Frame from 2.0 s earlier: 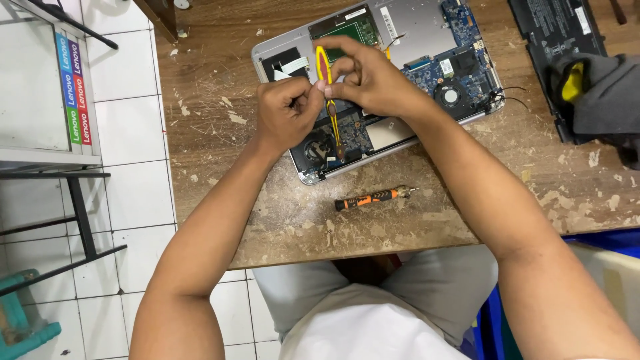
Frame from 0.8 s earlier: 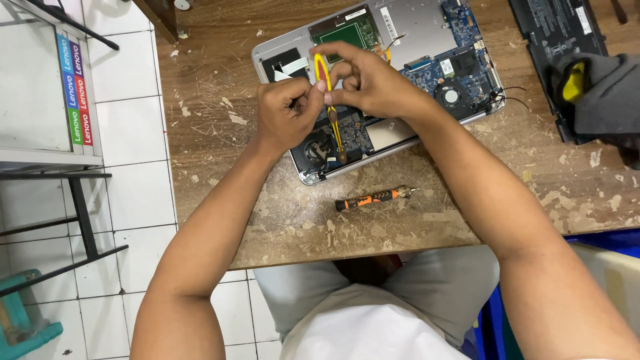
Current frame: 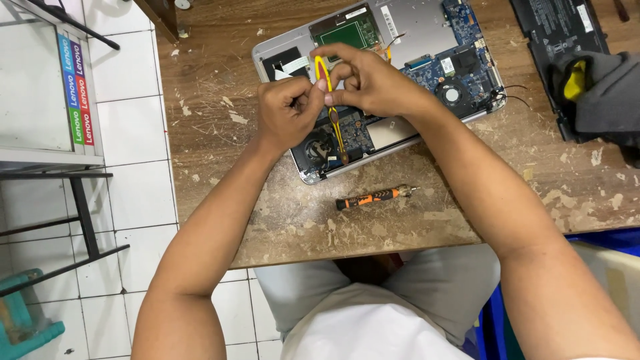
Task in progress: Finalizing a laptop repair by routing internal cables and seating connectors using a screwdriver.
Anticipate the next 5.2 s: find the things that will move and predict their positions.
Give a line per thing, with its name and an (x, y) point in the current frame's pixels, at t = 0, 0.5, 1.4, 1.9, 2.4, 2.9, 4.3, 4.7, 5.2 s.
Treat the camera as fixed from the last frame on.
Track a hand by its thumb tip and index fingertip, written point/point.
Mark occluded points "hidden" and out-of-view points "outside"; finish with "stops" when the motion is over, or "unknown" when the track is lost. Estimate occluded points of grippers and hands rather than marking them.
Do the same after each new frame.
right hand: (323, 98)/(310, 54) (323, 92)/(313, 46) (323, 98)/(313, 55) (319, 88)/(315, 41) (323, 95)/(311, 50) (324, 100)/(313, 58) (323, 97)/(315, 54) (321, 88)/(317, 43) (321, 95)/(317, 50)

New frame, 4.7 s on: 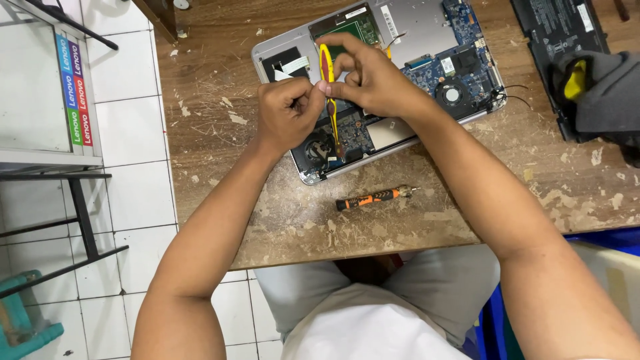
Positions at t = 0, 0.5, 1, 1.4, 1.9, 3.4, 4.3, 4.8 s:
right hand: (321, 87)/(318, 42) (322, 94)/(317, 49) (323, 89)/(318, 43) (323, 100)/(314, 58) (324, 87)/(317, 39) (324, 94)/(316, 50) stops

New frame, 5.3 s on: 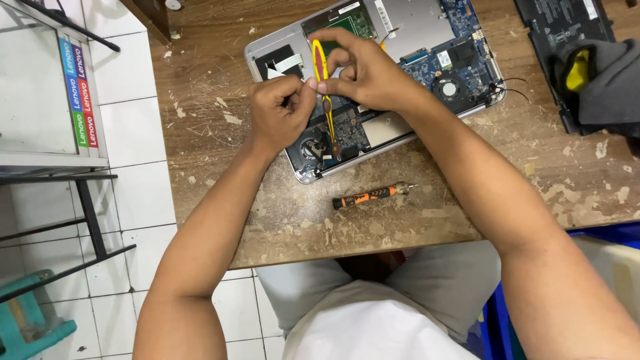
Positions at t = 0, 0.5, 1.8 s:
left hand: (313, 81)/(303, 111) (314, 81)/(305, 109) (340, 113)/(317, 51)
right hand: (316, 95)/(305, 47) (314, 91)/(304, 46) (331, 38)/(345, 29)

